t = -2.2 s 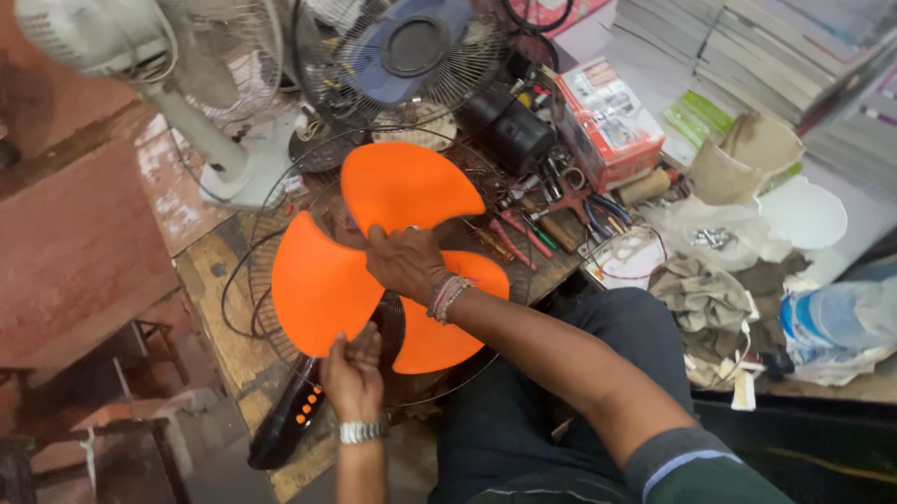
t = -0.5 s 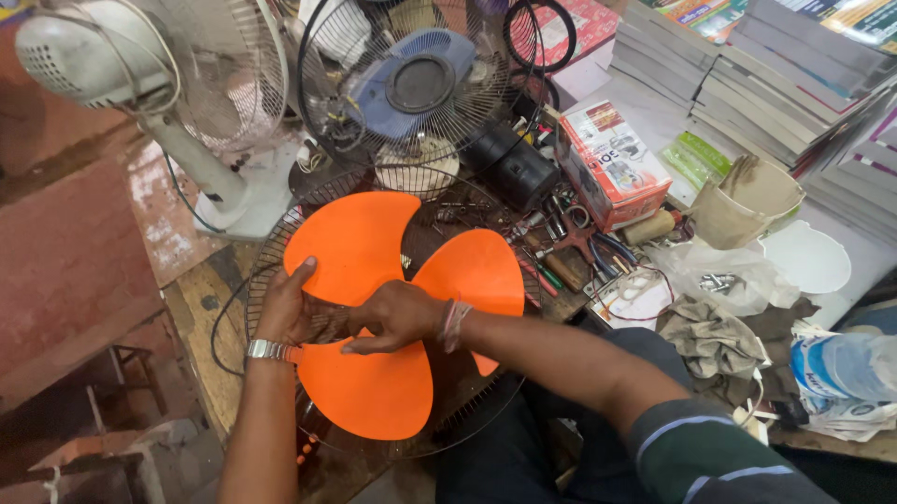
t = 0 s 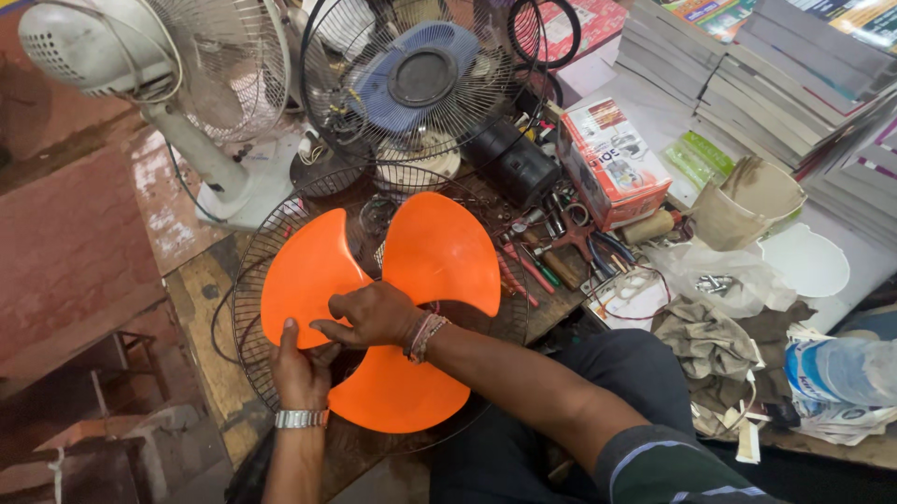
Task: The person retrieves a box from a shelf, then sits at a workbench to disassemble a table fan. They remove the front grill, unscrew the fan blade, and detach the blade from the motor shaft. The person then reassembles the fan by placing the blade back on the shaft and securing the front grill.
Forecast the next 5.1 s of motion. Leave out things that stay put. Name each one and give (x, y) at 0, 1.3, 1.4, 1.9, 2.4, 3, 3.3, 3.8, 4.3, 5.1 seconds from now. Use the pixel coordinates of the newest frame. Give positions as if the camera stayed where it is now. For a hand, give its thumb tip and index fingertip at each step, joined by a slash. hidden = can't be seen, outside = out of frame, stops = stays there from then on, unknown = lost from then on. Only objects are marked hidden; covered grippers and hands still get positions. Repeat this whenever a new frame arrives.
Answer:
orange three-blade fan propeller: (378, 311) (383, 298) stops
left hand: (289, 323)/(300, 311) (320, 367)/(319, 359) (320, 365)/(318, 355) (319, 363)/(321, 355) (321, 363)/(322, 355) (322, 364)/(323, 356) (323, 363)/(323, 357) (337, 351)/(349, 340) (361, 334)/(374, 326) (330, 313)/(346, 305)
right hand: (319, 330)/(348, 318) (366, 311)/(390, 294) (375, 308)/(393, 294) (409, 313)/(404, 281) (412, 293)/(410, 265) (406, 299)/(407, 268) (406, 304)/(405, 261) (397, 313)/(396, 279) (394, 301)/(377, 285) (413, 299)/(438, 301)

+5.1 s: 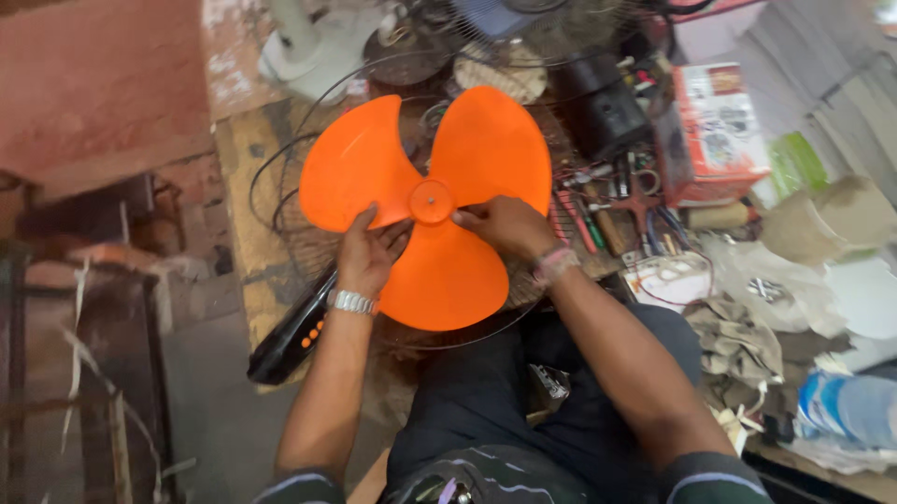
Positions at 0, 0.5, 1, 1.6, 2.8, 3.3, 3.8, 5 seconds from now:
orange three-blade fan propeller: (430, 203) (430, 199) (437, 201) (443, 228) outside outside (494, 56) (494, 56)
black wire rear fan grill: (425, 207) (425, 207) (425, 207) (425, 207) (425, 207) (425, 207) (425, 207) (426, 235)
black fan motor body with orange buttons: (322, 305) (322, 305) (322, 305) (322, 305) (322, 305) (322, 305) (322, 305) (337, 330)
left hand: (371, 206)/(386, 205) (368, 200)/(378, 195) (371, 204)/(382, 197) (378, 232)/(380, 218) (448, 250)/(422, 215) (496, 382)/(497, 324) (489, 386)/(492, 330) (437, 240)/(415, 211)
right hand: (457, 216)/(478, 228) (421, 195)/(459, 213) (439, 204)/(472, 218) (449, 230)/(488, 254) (560, 49)/(553, 61) (568, 14)/(562, 45) outside (563, 195)/(572, 161)

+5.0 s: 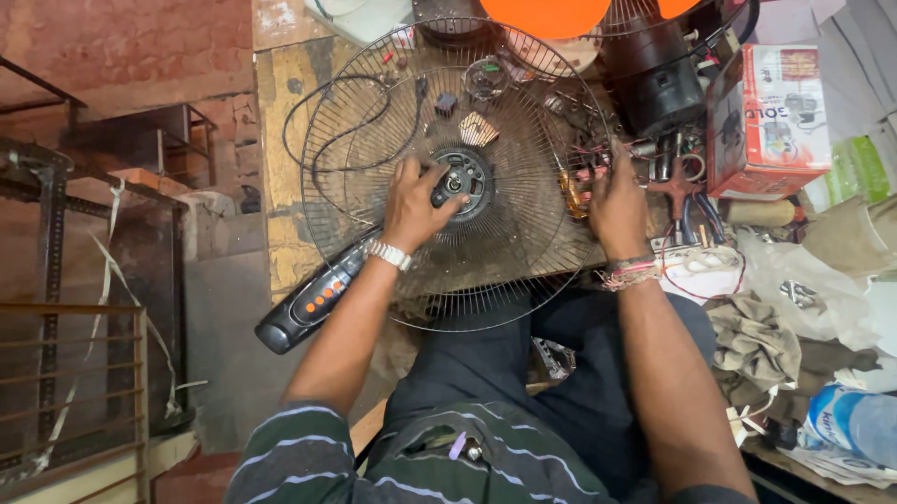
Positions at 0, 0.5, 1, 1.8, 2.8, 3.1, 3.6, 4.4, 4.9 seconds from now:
black fan motor body with orange buttons: (357, 262) (341, 274) (341, 268) (372, 261) (368, 265) stops
left hand: (464, 200)/(446, 166) (461, 205)/(449, 168) (462, 205)/(448, 167) (456, 204)/(458, 168) (450, 206)/(449, 172) (443, 209)/(448, 174) (447, 204)/(443, 176) (447, 196)/(426, 172) (425, 205)/(433, 166)
right hand: (601, 171)/(618, 135) (598, 176)/(612, 135) (596, 175)/(612, 139) (596, 174)/(610, 138) (580, 170)/(598, 136) (576, 172)/(594, 139) stops

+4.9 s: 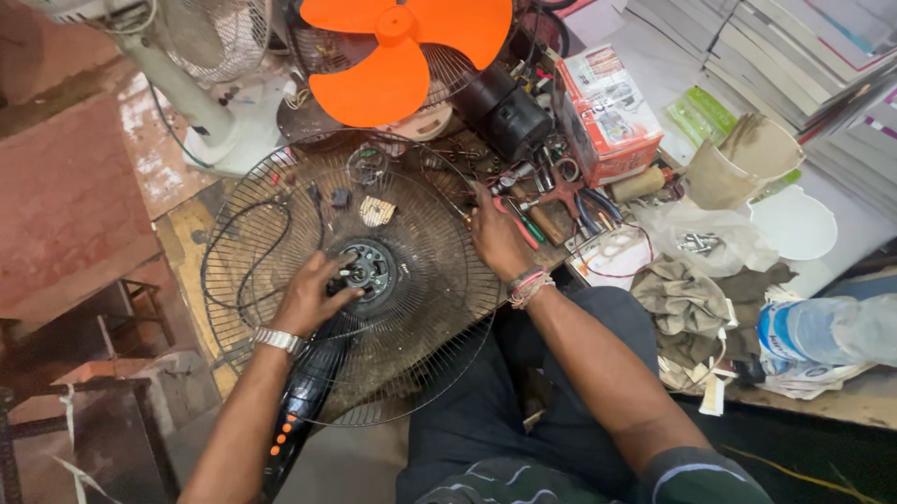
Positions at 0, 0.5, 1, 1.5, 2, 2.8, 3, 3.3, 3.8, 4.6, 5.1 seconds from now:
black fan motor body with orange buttons: (311, 381) (336, 376) (325, 363) (333, 361) (334, 361) (337, 371) (329, 383) (331, 389) (333, 395) (337, 387) (340, 385)
left hand: (355, 294)/(348, 258) (380, 269)/(347, 274) (358, 297)/(339, 268) (373, 296)/(341, 279) (371, 295)/(351, 257) (385, 276)/(356, 271) (376, 293)/(356, 263) (368, 302)/(355, 266) (393, 286)/(354, 285) (383, 283)/(352, 264) (387, 271)/(360, 268)
right hand: (475, 212)/(477, 183) (477, 215)/(480, 190) (469, 215)/(473, 187) (472, 217)/(478, 193) (471, 215)/(475, 191) (474, 210)/(481, 196) (476, 212)/(481, 196) (484, 201)/(485, 180) (486, 203)/(488, 194) stops

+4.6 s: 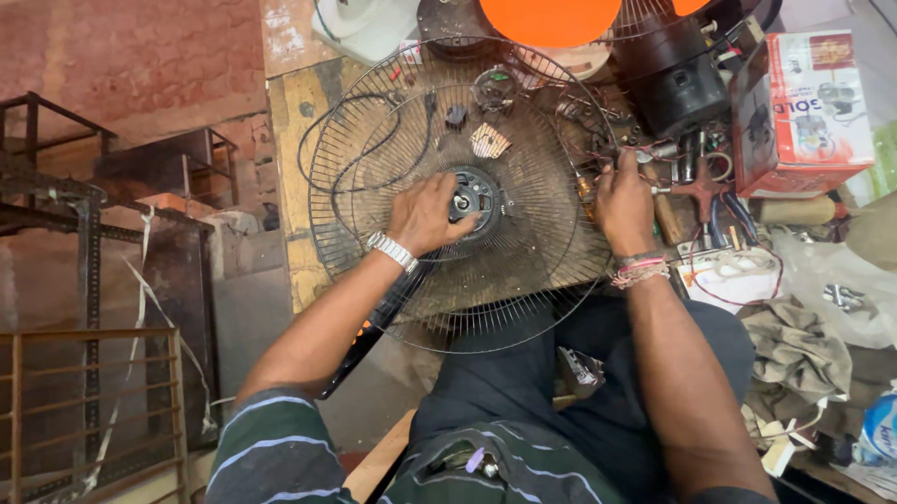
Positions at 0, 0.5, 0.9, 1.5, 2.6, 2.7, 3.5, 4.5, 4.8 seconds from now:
left hand: (474, 217)/(450, 187) (483, 206)/(457, 193) (464, 226)/(445, 193) (472, 218)/(451, 184) (486, 206)/(452, 179) (488, 206)/(451, 179) (475, 218)/(457, 180) (467, 209)/(434, 181) (457, 213)/(426, 179)

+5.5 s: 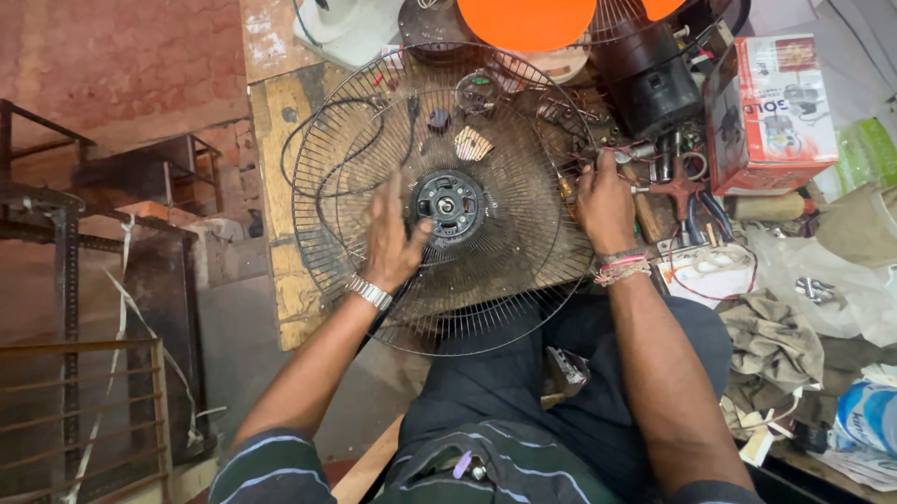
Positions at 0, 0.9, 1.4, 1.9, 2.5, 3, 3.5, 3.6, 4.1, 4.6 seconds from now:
black wire rear fan grill: (447, 204) (446, 204) (449, 204) (442, 194) (526, 14) (466, 64) (451, 98) (450, 100) (425, 126) (417, 131)
black fan motor body with orange buttons: (387, 305) (385, 294) (385, 294) (385, 294) (370, 301) (376, 287) (430, 258) stops
left hand: (420, 218)/(399, 177) (396, 213)/(382, 200) (404, 324)/(383, 300) (438, 261)/(421, 227) (461, 251)/(428, 208) (477, 176)/(463, 143) (487, 124)/(483, 97) (460, 114)/(470, 96) (503, 136)/(499, 113) (516, 134)/(514, 125)
right hand: (588, 168)/(597, 161) (585, 170)/(586, 173) (590, 167)/(583, 183) (600, 165)/(585, 180) (710, 25)/(693, 32) (657, 110)/(633, 117) (632, 144)/(612, 145) (628, 147)/(607, 146) (608, 152)/(594, 152) (601, 162)/(585, 154)

